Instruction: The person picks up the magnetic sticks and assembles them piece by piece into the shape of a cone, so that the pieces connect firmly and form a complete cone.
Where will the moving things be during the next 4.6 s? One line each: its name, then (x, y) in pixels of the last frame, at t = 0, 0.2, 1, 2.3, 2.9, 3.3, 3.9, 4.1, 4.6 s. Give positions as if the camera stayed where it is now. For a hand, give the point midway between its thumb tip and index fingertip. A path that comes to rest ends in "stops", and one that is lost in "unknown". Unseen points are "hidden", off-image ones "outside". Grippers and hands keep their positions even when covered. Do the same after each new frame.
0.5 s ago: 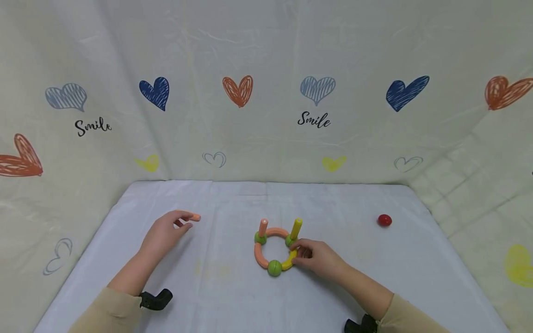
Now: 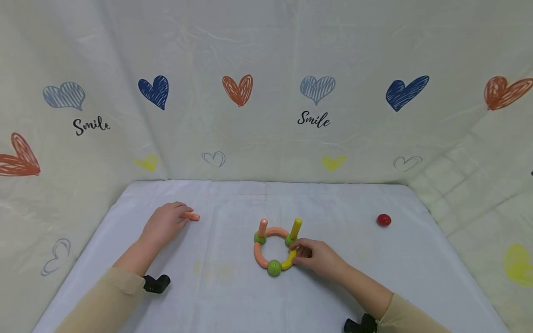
straight peach magnetic stick: (188, 216) (189, 216) (189, 215) (218, 231) (249, 245) (268, 252) (275, 255) stops
left hand: (194, 217) (195, 217) (197, 216) (229, 232) (260, 245) (278, 250) (286, 255) stops

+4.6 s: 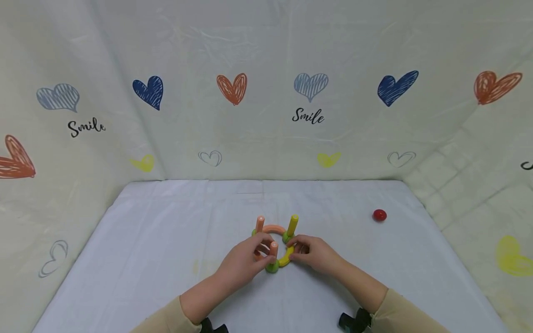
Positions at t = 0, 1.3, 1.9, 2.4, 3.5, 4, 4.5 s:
left hand: (283, 254) (264, 253) stops
right hand: (295, 254) (306, 249) (343, 229) (368, 221) (386, 210) (386, 216) (387, 219)

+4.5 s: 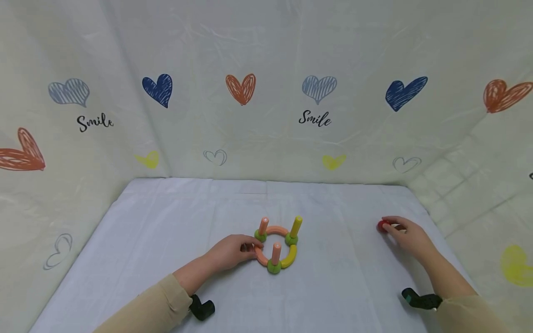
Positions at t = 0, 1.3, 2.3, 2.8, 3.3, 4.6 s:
red magnetic ball: (383, 226) (377, 226) (326, 213) (305, 211) (300, 215) (297, 215)
right hand: (391, 224) (383, 228) (331, 215) (311, 214) (306, 217) (303, 216)

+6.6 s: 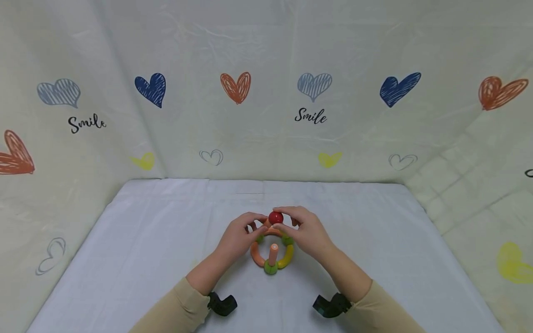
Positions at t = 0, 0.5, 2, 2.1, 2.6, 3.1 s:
left hand: (276, 226) (276, 226) (284, 254) (283, 254) (283, 251) (282, 249)

